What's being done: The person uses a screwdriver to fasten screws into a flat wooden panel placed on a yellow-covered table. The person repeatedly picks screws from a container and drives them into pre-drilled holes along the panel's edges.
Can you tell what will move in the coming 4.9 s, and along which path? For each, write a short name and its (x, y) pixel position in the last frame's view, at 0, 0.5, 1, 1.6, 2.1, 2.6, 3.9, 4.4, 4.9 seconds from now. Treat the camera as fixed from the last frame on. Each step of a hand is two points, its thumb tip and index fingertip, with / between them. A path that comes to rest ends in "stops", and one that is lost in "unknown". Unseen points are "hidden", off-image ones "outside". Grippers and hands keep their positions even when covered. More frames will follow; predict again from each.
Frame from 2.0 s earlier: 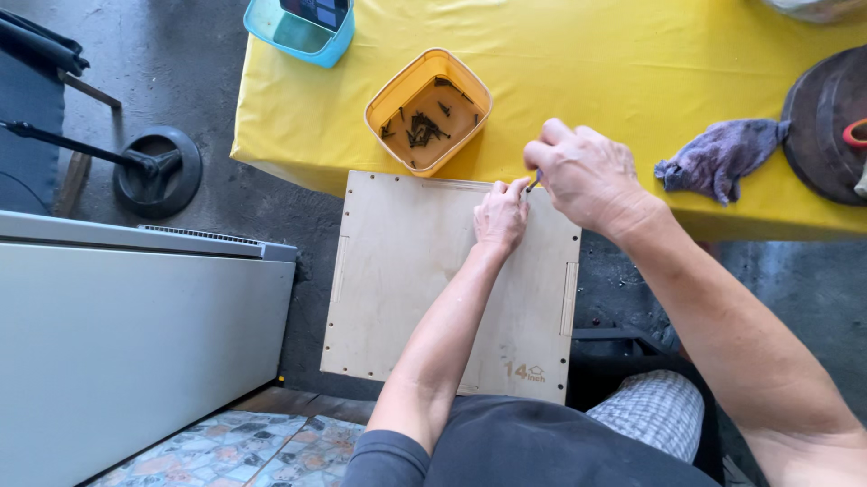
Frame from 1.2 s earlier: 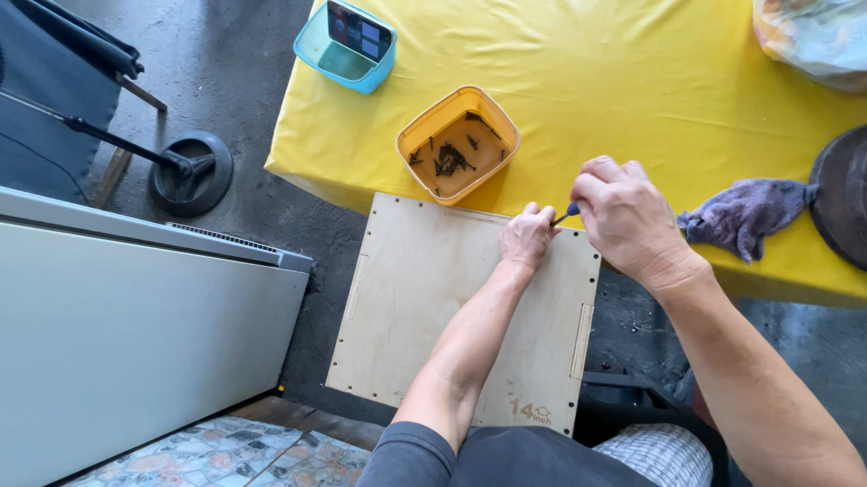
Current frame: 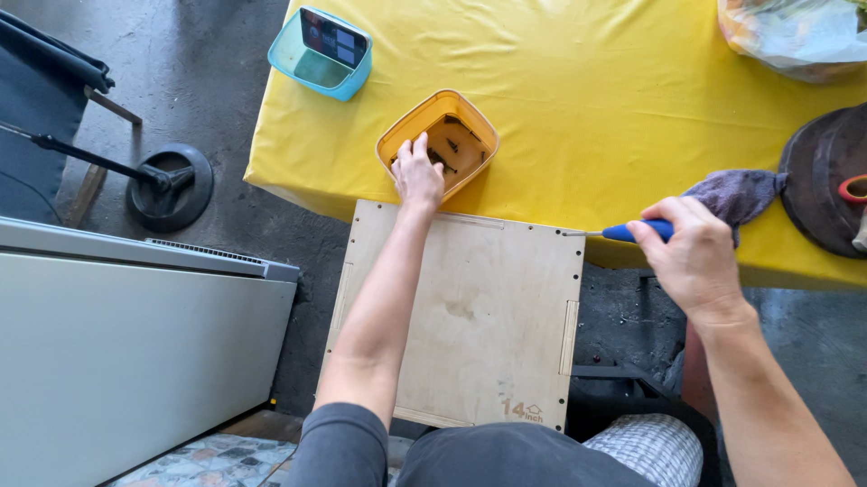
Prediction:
blue-handled screwdriver: (626, 233) (617, 225) (602, 216) (633, 220) (627, 213) (627, 221) (618, 222) (623, 227) (614, 221)
left hand: (439, 169)/(422, 135) (522, 246)/(522, 223) (538, 241)/(542, 224) (531, 247)/(538, 236) stops
right hand: (633, 224)/(649, 214) (622, 213)/(642, 209) (606, 198)/(628, 196) (657, 194)/(666, 202) (642, 189)/(661, 190) (645, 200)/(664, 204) (635, 204)/(654, 207) (644, 212)/(660, 215) (630, 204)/(647, 207)

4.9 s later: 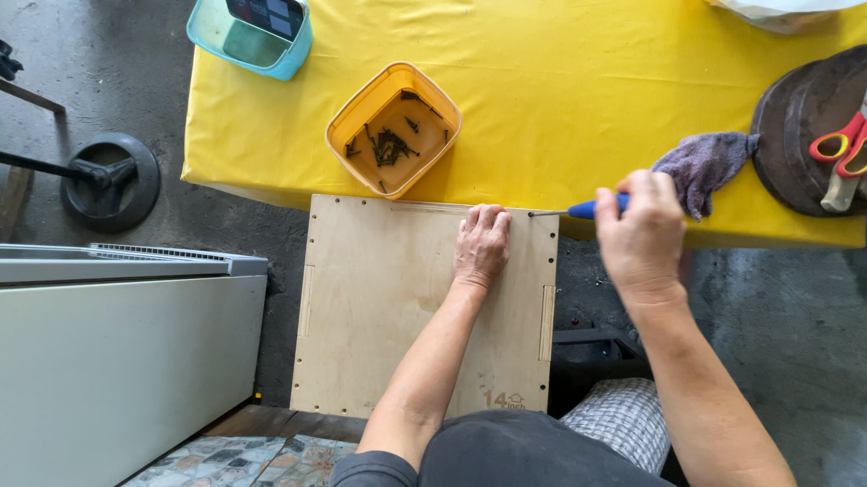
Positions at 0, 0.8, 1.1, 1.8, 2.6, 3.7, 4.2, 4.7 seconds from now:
blue-handled screwdriver: (585, 210) (548, 209) (563, 188) (565, 202) (566, 195) (570, 193) (568, 199) (556, 192)
left hand: (504, 230)/(507, 220) (550, 220)/(549, 192) (584, 201)/(588, 196) (586, 200)/(578, 191) (589, 190)/(585, 193) (588, 199)/(588, 187) (579, 224)/(580, 209) (574, 204)/(572, 206)
right hand: (600, 190)/(618, 192) (547, 206)/(555, 199) (553, 203)/(570, 183) (561, 211)/(578, 195) (545, 177)/(556, 186) (601, 133)/(586, 153) (553, 180)/(557, 183) (571, 141)/(555, 172)

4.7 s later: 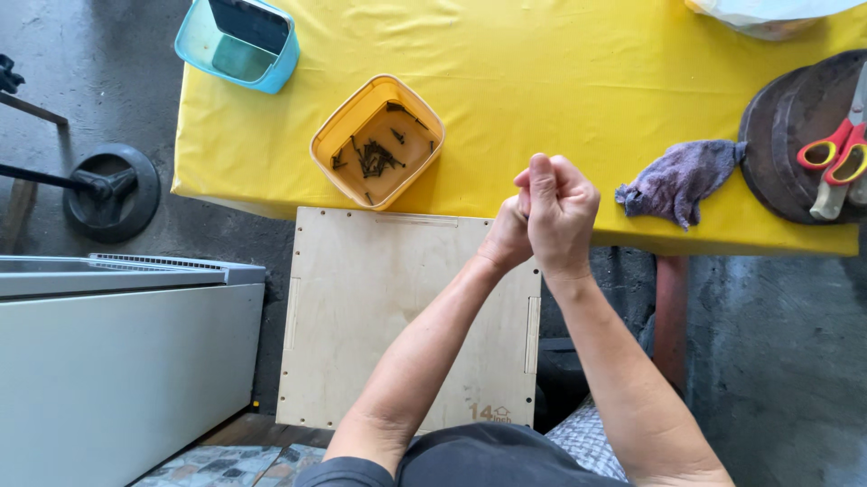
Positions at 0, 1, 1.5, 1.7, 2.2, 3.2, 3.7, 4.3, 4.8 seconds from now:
blue-handled screwdriver: (531, 206) (515, 213) (536, 223) (551, 228) (545, 226) (539, 225) (546, 223) (551, 224) (554, 227)
left hand: (553, 215)/(551, 217) (542, 211)/(536, 206) (530, 234)/(531, 208) (524, 250)/(518, 222) (508, 267)/(505, 240) (499, 272)/(499, 247) (498, 270)/(500, 246) stops
right hand: (536, 159)/(523, 188) (512, 173)/(493, 207) (558, 166)/(555, 179) (601, 179)/(583, 170) (545, 187)/(549, 187) (563, 171)/(567, 186) (572, 174)/(571, 187) (579, 178)/(578, 191) (584, 179)/(582, 192)

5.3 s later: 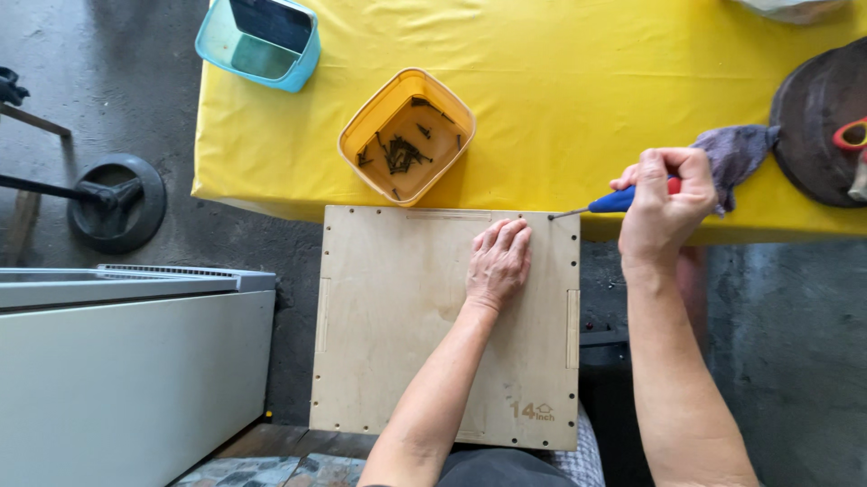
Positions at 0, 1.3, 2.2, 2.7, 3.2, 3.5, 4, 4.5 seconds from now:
blue-handled screwdriver: (611, 203) (591, 208) (599, 207) (611, 217) (571, 218) (632, 217) (603, 218) (578, 212)
left hand: (528, 250)/(529, 231) (525, 247)/(526, 231) (524, 247)/(524, 234) (525, 257)/(525, 241) (524, 268)/(533, 252) (502, 278)/(510, 264) (499, 280)/(506, 263) (500, 273)/(504, 260)
right hand: (652, 151)/(650, 164) (580, 207)/(616, 196) (623, 213)/(615, 204) (613, 226)/(643, 220) (596, 228)/(605, 229) (635, 217)/(655, 213) (635, 218)/(632, 216) (605, 220)/(607, 215)

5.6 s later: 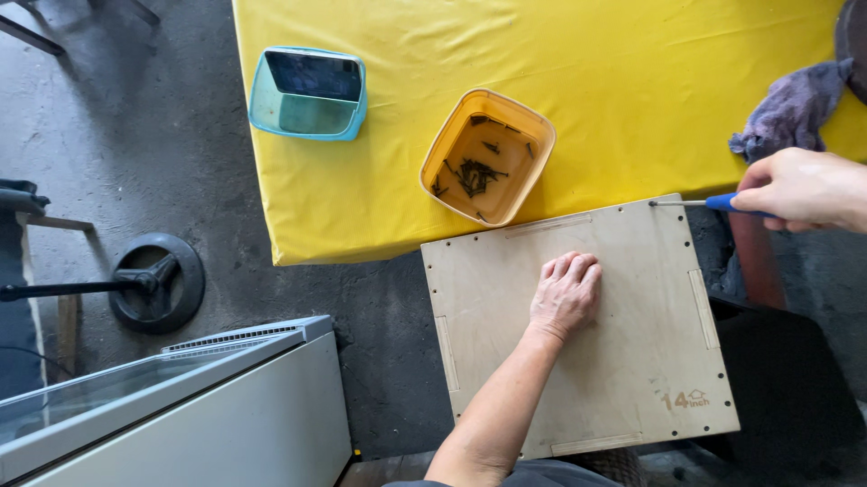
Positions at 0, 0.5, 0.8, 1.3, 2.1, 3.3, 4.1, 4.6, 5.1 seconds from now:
blue-handled screwdriver: (721, 202) (717, 202) (717, 203) (726, 202) (721, 208) (709, 192) (708, 188) (715, 187) (698, 191)
right hand: (738, 201)/(746, 202) (735, 205)/(744, 204) (734, 208)/(745, 205) (743, 205)/(749, 201) (735, 222)/(743, 204) (767, 197)/(734, 184) (743, 195)/(734, 179) (717, 180)/(728, 174) (708, 193)/(708, 173)

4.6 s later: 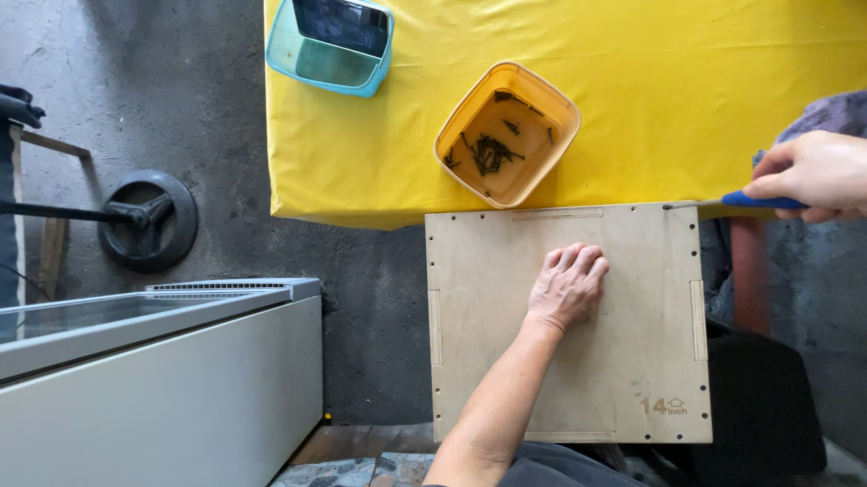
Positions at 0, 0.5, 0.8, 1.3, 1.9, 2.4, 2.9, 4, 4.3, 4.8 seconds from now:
blue-handled screwdriver: (742, 199) (727, 199) (744, 195) (726, 202) (733, 185) (726, 161) (689, 154) (697, 133) (690, 128) (682, 175)
left hand: (596, 281)/(602, 264) (595, 278)/(601, 262) (596, 280)/(602, 261) (595, 279)/(602, 262) (591, 277)/(593, 258) (576, 256)/(572, 244) (563, 280)/(554, 271) (556, 278)/(543, 271) stops
right hand: (746, 192)/(759, 188) (738, 202)/(740, 183) (745, 187)/(761, 186) (739, 205)/(748, 194) (736, 193)/(738, 174) (719, 158)/(723, 141) (727, 150)/(698, 150) (717, 133)/(703, 114) (693, 120)/(714, 111) (718, 173)/(697, 168)

